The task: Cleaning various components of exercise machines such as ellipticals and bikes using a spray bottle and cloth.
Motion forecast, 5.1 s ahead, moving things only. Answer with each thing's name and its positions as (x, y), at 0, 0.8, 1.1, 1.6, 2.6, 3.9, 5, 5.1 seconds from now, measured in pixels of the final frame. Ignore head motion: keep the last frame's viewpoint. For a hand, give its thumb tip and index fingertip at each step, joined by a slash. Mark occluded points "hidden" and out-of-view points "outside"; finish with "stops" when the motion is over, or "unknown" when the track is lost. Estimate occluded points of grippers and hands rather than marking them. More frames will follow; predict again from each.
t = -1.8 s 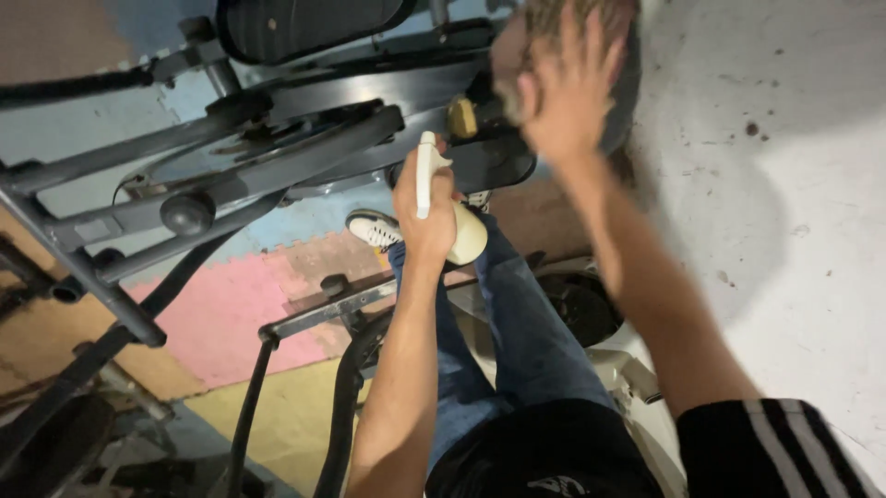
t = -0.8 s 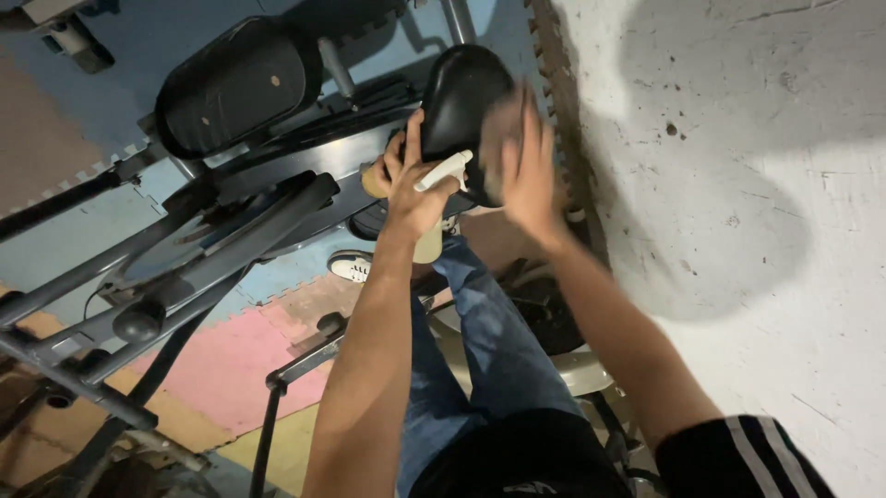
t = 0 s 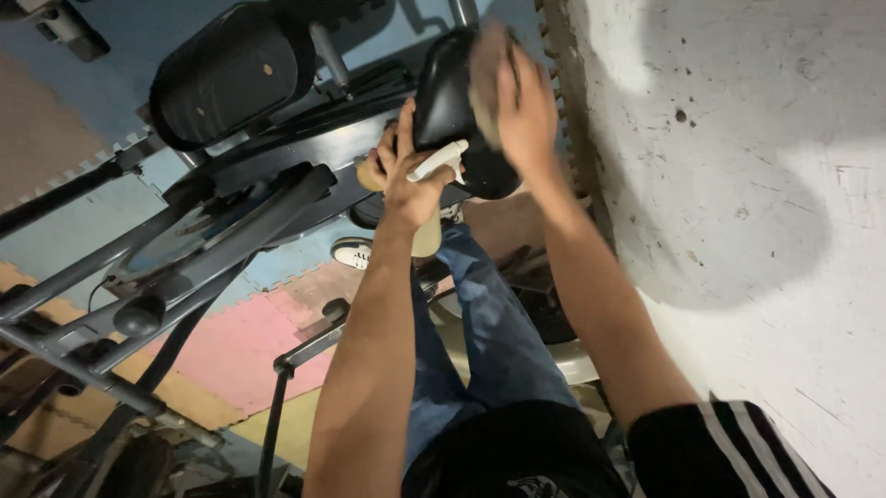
pale yellow spray bottle with white trigger: (431, 198) (432, 199) (422, 202) (371, 250) (377, 281) (341, 350) (312, 376) (308, 373)
checkered brown and maroon cloth: (496, 80) (482, 78) (496, 174) (415, 139) (387, 177) (325, 226) (230, 252) (221, 244)
left hand: (452, 176)/(462, 162) (451, 175)/(459, 163) (439, 181)/(452, 156) (374, 241)/(370, 207) (372, 262)/(367, 250) (316, 346)/(322, 331) (288, 375)/(292, 359) (285, 371)/(290, 357)
right hand: (501, 71)/(510, 45) (484, 86)/(485, 46) (472, 203)/(470, 176) (396, 175)/(382, 143) (413, 203)/(371, 206) (355, 229)/(320, 240) (258, 255)/(231, 257) (262, 250)/(230, 250)

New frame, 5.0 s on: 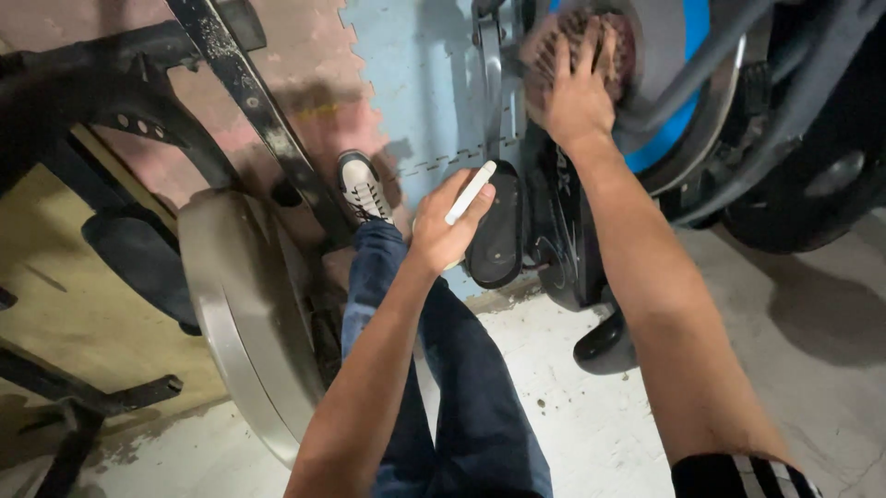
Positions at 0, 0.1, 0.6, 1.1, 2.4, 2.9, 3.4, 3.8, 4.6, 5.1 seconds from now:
pale yellow spray bottle with white trigger: (457, 212) (451, 197) (426, 164) (443, 169) (429, 123) (446, 125) (460, 137) (459, 134) (463, 148) (464, 139)
checkered brown and maroon cloth: (579, 55) (590, 45) (555, 60) (584, 33) (531, 72) (538, 66) (484, 69) (486, 40) (489, 56) (504, 30)
left hand: (492, 188)/(486, 175) (486, 173)/(479, 163) (451, 134)/(446, 128) (472, 139)/(465, 126) (448, 96)/(443, 87) (467, 100)/(457, 91) (482, 114)/(477, 104) (478, 111)/(472, 101) (486, 125)/(477, 113) (484, 114)/(474, 104)
right hand: (551, 88)/(562, 39) (548, 90)/(562, 34) (527, 92)/(536, 65) (550, 54)/(559, 18) (522, 82)/(528, 63) (528, 81)/(537, 52) (475, 94)/(498, 59) (480, 73)/(494, 28) (480, 85)/(508, 43) (497, 33)/(530, 4)

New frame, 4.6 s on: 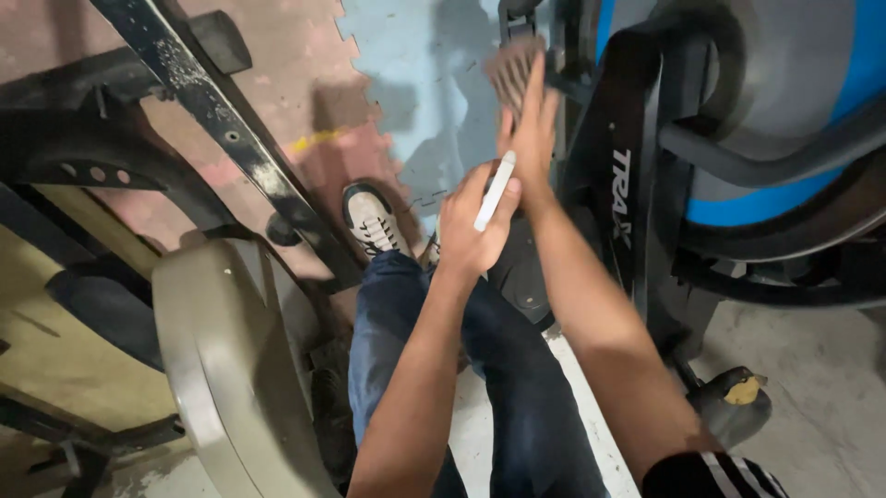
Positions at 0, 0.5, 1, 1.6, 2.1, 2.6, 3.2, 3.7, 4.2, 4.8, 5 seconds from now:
pale yellow spray bottle with white trigger: (483, 209) (485, 195) (461, 238) (474, 202) (426, 170) (401, 38) (408, 24) (392, 57) (440, 179) (487, 288) (488, 314)
checkered brown and maroon cloth: (518, 76) (539, 43) outside outside (445, 52) outside outside (418, 18) (515, 161) (508, 137) (519, 190)
left hand: (515, 180)/(502, 161) (512, 164)/(499, 148) (481, 203)/(472, 185) (506, 146)/(495, 127) (438, 118)/(440, 114) outside outside (426, 15)/outside (473, 143)/(453, 126) (508, 257)/(492, 237) (515, 287)/(498, 264)
right hand: (507, 111)/(543, 59) (529, 47)/(575, 6) outside outside (460, 71)/(449, 26) outside outside (421, 14)/(429, 2) (497, 188)/(508, 141) (512, 156)/(502, 112) (511, 216)/(499, 192)

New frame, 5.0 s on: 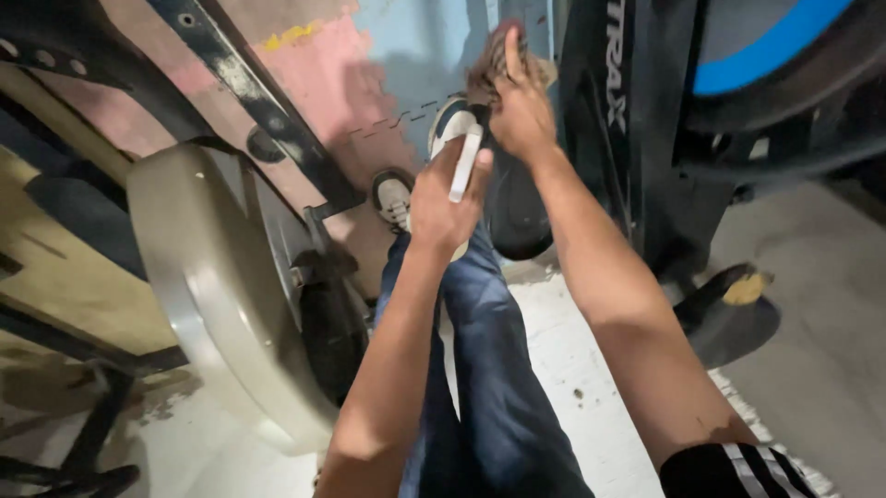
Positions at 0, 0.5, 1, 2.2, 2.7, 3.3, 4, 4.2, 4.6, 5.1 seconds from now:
pale yellow spray bottle with white trigger: (458, 190) (452, 270) (485, 288) (535, 306) (525, 307) (524, 300) (505, 282) (491, 260) (502, 294) (484, 278)
checkered brown and maroon cloth: (509, 69) (462, 149) (528, 123) (554, 226) (504, 269) (520, 249) (535, 256) (543, 270) (559, 281) (522, 217)
left hand: (486, 152)/(471, 133) (483, 232)/(475, 221) (519, 260)/(507, 243) (569, 288)/(553, 280) (558, 293)/(542, 283) (555, 288)/(538, 280) (539, 261)/(519, 254) (527, 228)/(500, 226) (542, 278)/(527, 267) (501, 254)/(487, 239)
right hand: (501, 102)/(487, 73) (447, 166)/(445, 147) (509, 133)/(531, 102) (537, 243)/(570, 227) (508, 261)/(500, 251) (539, 243)/(531, 230) (547, 236)/(531, 249) (554, 254)/(539, 257) (570, 274)/(557, 269) (492, 236)/(510, 206)

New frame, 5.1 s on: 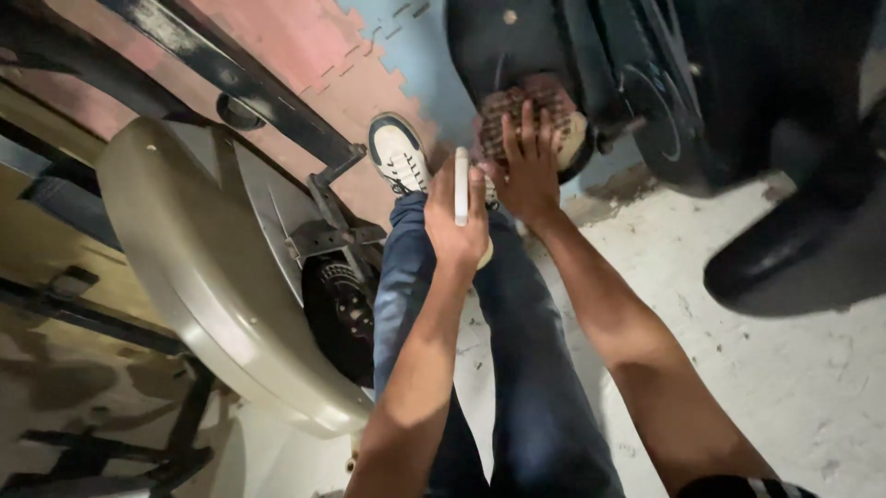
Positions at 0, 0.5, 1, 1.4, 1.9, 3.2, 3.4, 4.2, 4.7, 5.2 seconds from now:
pale yellow spray bottle with white trigger: (465, 208) (447, 169) (434, 158) (449, 159) (443, 156) (451, 159) (462, 162) (474, 176) (476, 173) (484, 187)
checkered brown and maroon cloth: (527, 125) (502, 73) outside (502, 9) outside (498, 65) (505, 56) (514, 37) (515, 53) (538, 143)
left hand: (477, 169)/(463, 155) (464, 129)/(452, 114) (448, 121)/(436, 102) (468, 123)/(454, 107) (459, 120)/(443, 98) (468, 125)/(459, 100) (481, 129)/(470, 106) (493, 144)/(478, 118) (493, 142)/(483, 120) (503, 152)/(488, 133)
right hand: (492, 160)/(508, 114) (475, 118)/(467, 78) (460, 14)/outside (475, 65)/(463, 48) (466, 44)/(465, 13) (479, 82)/(491, 35) (477, 90)/(486, 51) (486, 61)/(507, 14) (490, 81)/(504, 29) (512, 173)/(532, 128)

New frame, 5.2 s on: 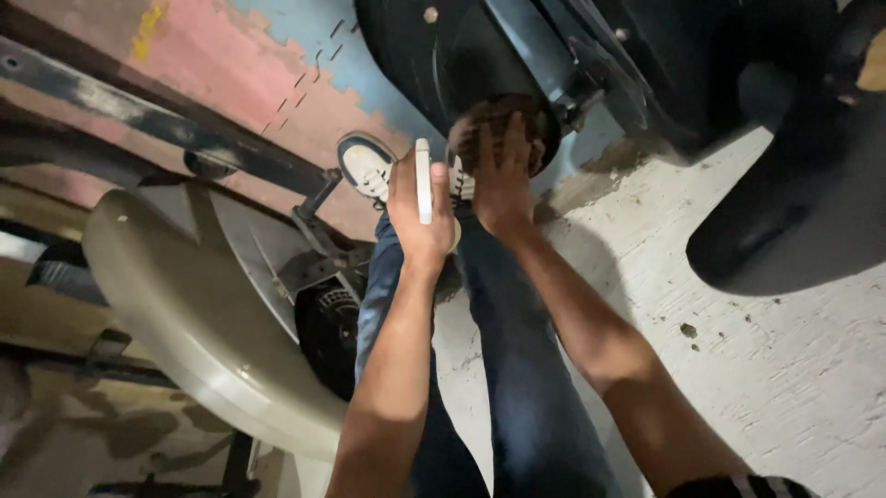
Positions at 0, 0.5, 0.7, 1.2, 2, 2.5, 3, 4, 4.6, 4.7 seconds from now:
pale yellow spray bottle with white trigger: (431, 203) (451, 240) (461, 246) (447, 251) (491, 283) (544, 293) (452, 281) (212, 126) (4, 39) outside
checkered brown and maroon cloth: (498, 136) (500, 126) (502, 135) (511, 136) (496, 152) (634, 82) outside outside outside outside
left hand: (439, 163)/(424, 145) (464, 193)/(453, 180) (481, 197)/(467, 178) (479, 209)/(465, 196) (542, 236)/(517, 202) (601, 237)/(570, 189) (489, 210)/(461, 167) (178, 49)/(178, 24) outside outside
right hand: (479, 172)/(488, 121) (470, 148)/(503, 107) (469, 157)/(510, 127) (480, 159)/(515, 114) (486, 191)/(505, 141) (579, 136)/(586, 79) outside outside outside outside

